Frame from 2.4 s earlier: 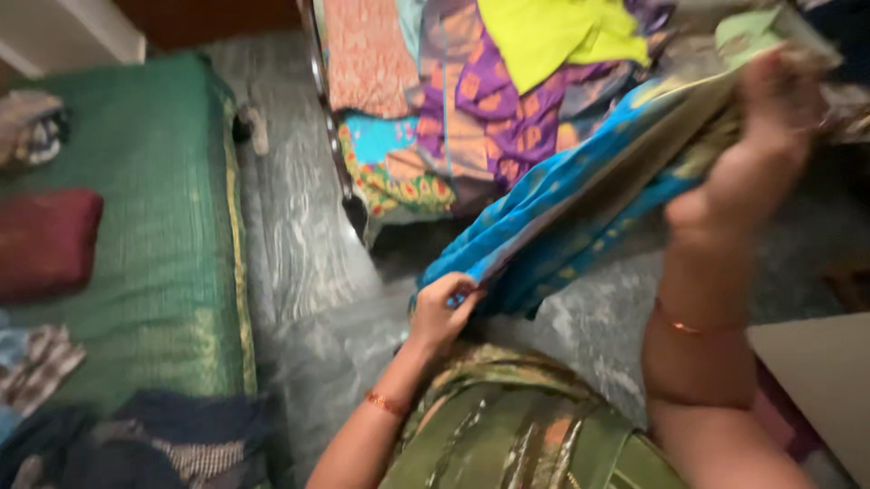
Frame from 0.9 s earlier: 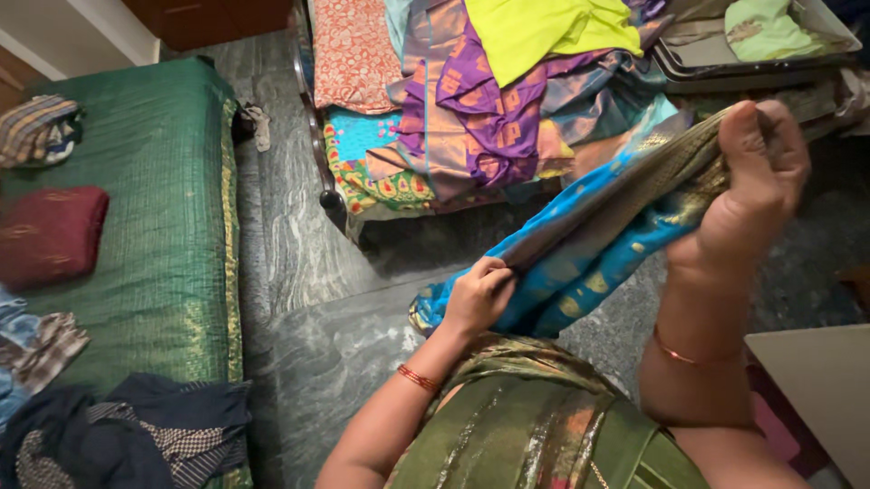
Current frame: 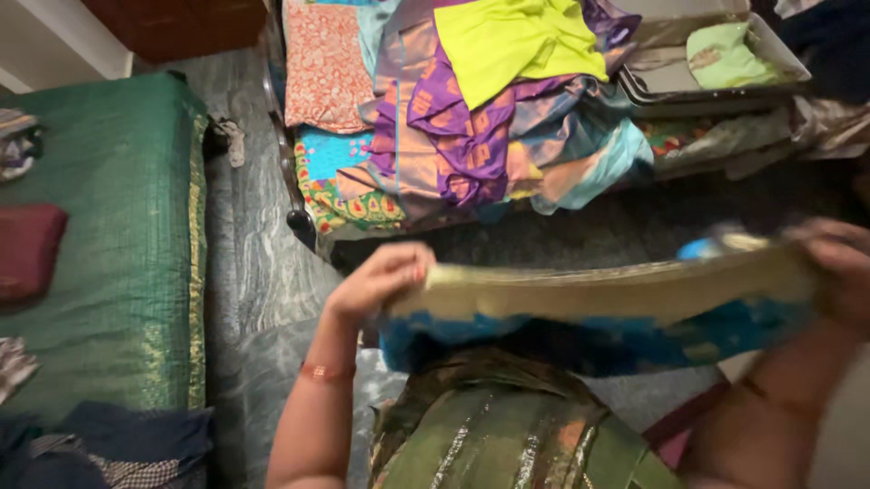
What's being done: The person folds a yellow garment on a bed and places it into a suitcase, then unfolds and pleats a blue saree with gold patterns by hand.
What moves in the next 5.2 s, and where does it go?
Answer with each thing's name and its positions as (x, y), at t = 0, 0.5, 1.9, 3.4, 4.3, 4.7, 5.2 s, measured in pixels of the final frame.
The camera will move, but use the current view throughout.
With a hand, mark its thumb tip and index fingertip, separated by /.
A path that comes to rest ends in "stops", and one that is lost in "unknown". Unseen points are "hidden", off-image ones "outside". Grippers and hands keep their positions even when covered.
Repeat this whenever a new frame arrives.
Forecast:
blue saree with gold patterns: (598, 319) (517, 329) (474, 131) (465, 42) (361, 98) (364, 63) (369, 64)
left hand: (429, 268)/(430, 278) (512, 280)/(517, 288) (346, 187)/(344, 179) (320, 96)/(314, 90) (299, 133)/(304, 135) (354, 106)/(356, 103) (361, 117)/(365, 115)

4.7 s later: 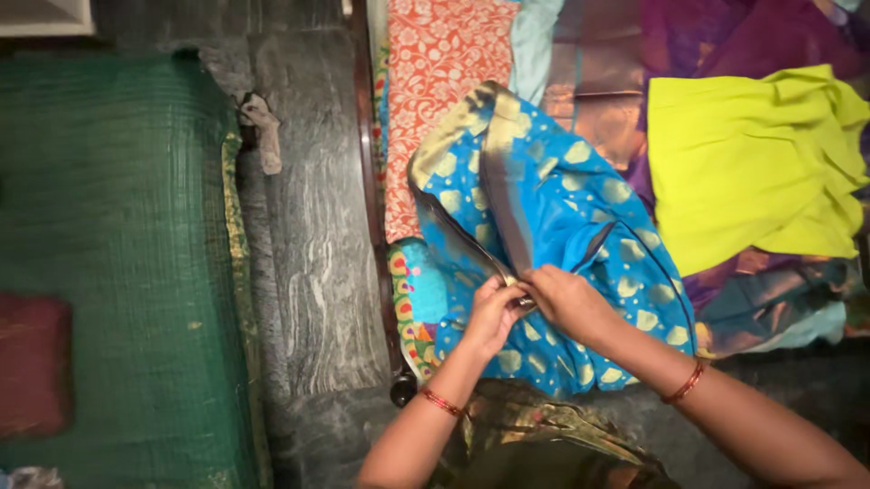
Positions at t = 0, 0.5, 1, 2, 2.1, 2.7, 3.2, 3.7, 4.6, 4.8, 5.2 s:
blue saree with gold patterns: (551, 231) (564, 247) (572, 272) (742, 416) (748, 445) outside outside outside outside outside (791, 251)
left hand: (518, 287)/(519, 278) (523, 304)/(531, 304) (479, 255)/(472, 253) (439, 375)/(457, 350) (443, 404)/(464, 388) outside outside outside unknown
right hand: (526, 290)/(526, 278) (554, 346)/(540, 317) (606, 389)/(594, 375) unknown

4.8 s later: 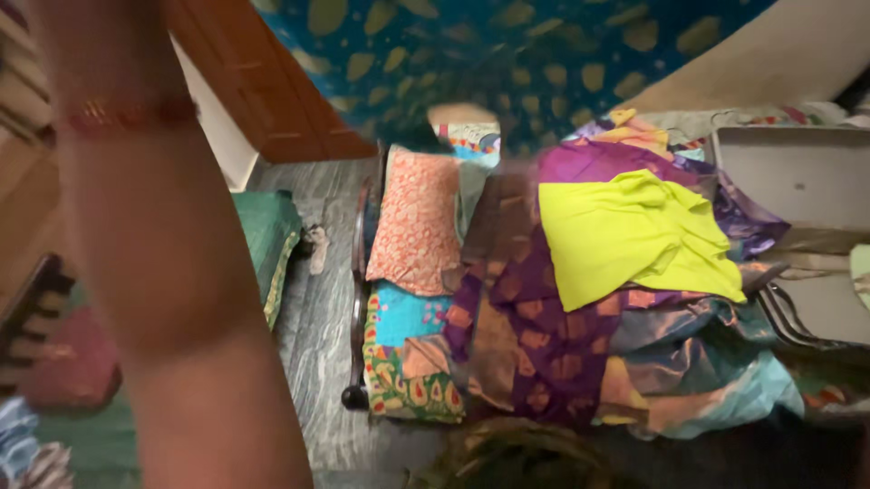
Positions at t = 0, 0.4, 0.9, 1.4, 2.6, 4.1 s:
blue saree with gold patterns: (503, 61) (502, 184) (494, 270) (494, 302) (492, 256) (513, 232)
left hand: (207, 29)/(220, 28) (340, 303)/(342, 296) (393, 407)/(389, 411) (408, 465)/(389, 453) (550, 416)/(544, 412) (481, 245)/(487, 241)
right hand: (766, 130)/(782, 125) (704, 227)/(723, 226) (672, 334)/(689, 325) (673, 408)/(689, 389) (558, 419)/(552, 404) (625, 410)/(628, 393)

